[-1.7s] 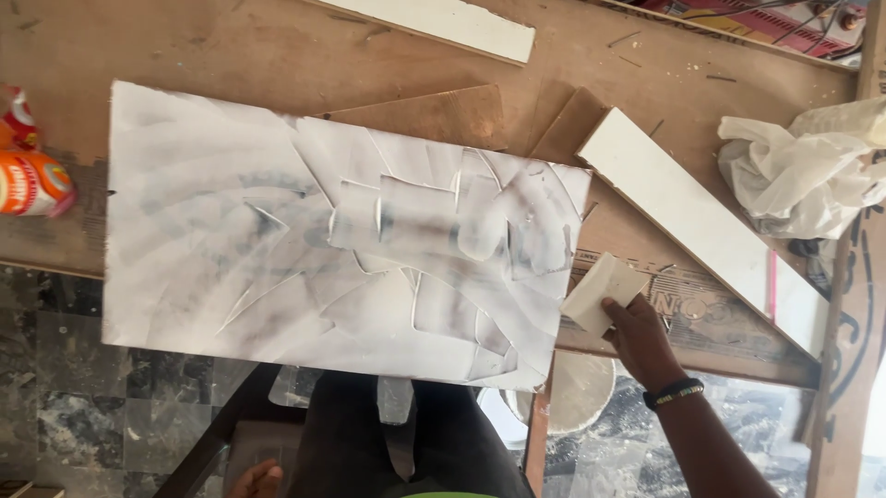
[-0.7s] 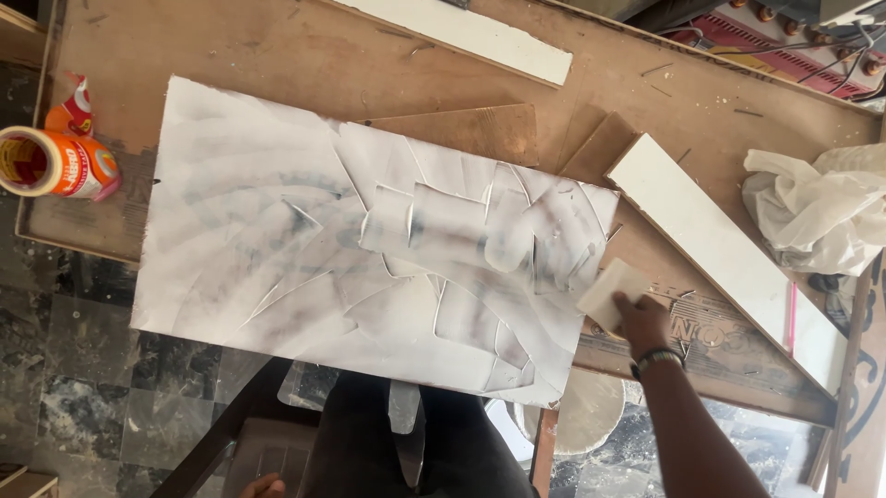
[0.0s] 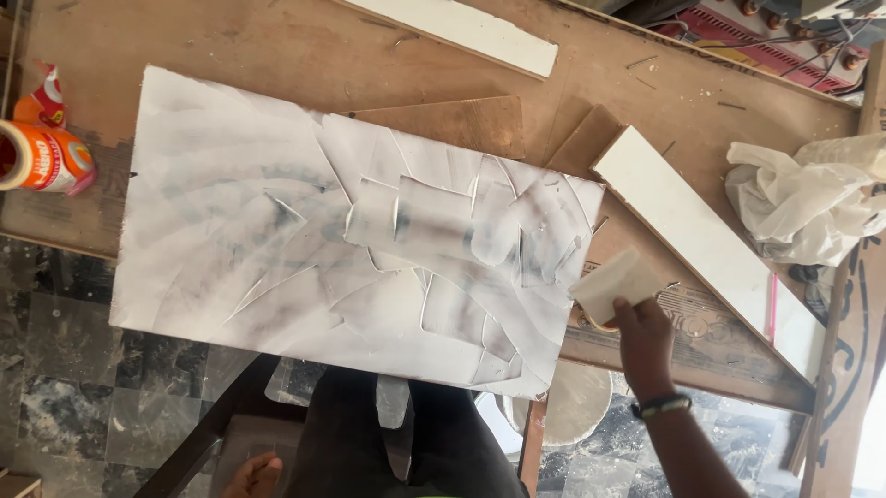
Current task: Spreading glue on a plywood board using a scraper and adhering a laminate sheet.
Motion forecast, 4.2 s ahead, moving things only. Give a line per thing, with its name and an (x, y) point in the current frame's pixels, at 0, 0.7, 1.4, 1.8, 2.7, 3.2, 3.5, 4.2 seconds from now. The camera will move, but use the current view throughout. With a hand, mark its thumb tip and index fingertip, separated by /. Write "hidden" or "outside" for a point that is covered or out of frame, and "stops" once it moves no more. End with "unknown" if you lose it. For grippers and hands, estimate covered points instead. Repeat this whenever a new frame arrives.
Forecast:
small off-white rectangular scraper: (613, 285) (574, 324) (543, 274) (556, 295) (524, 342) (531, 351) (531, 431) (512, 391)
left hand: (277, 459)/(267, 457) (276, 480)/(266, 477) (273, 478)/(266, 479) (269, 480)/(265, 476) (257, 481)/(255, 477) (224, 473)/(216, 467) (187, 477)/(186, 465) outside/(41, 474)
right hand: (620, 301)/(617, 294) (601, 328)/(586, 316) (567, 292)/(540, 275) (582, 314)/(555, 301) (552, 357)/(531, 345) (547, 383)/(530, 359) (541, 456)/(529, 434) (477, 405)/(485, 397)

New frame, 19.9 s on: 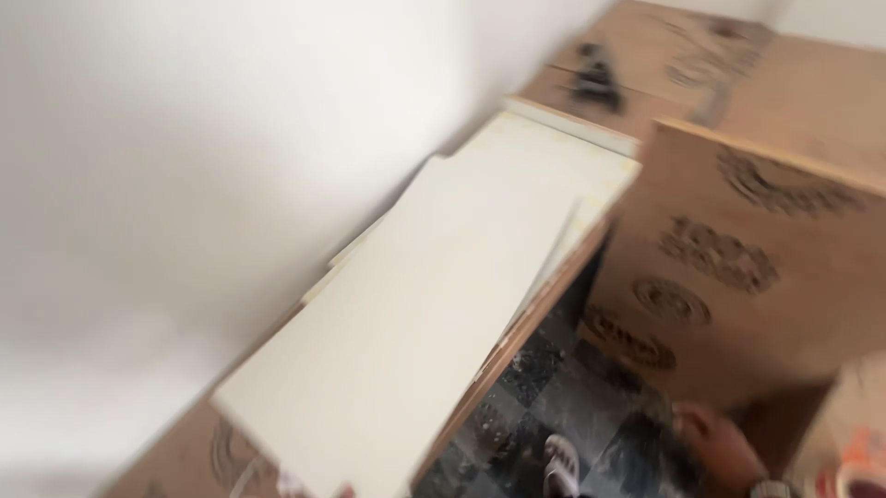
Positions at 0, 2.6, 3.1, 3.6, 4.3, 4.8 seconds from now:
large white laminate sheet: (413, 307) outside outside outside outside outside
left hand: (340, 428)/(336, 424) outside outside outside outside outside

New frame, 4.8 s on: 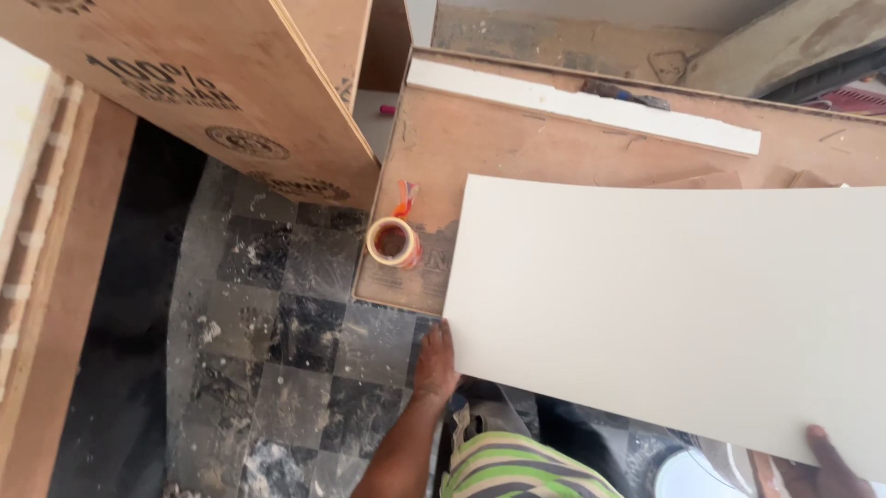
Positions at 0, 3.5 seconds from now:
large white laminate sheet: (664, 311) (644, 287)
left hand: (457, 371)/(442, 321) (476, 366)/(456, 316)
right hand: (813, 429)/(827, 406) (815, 368)/(816, 373)

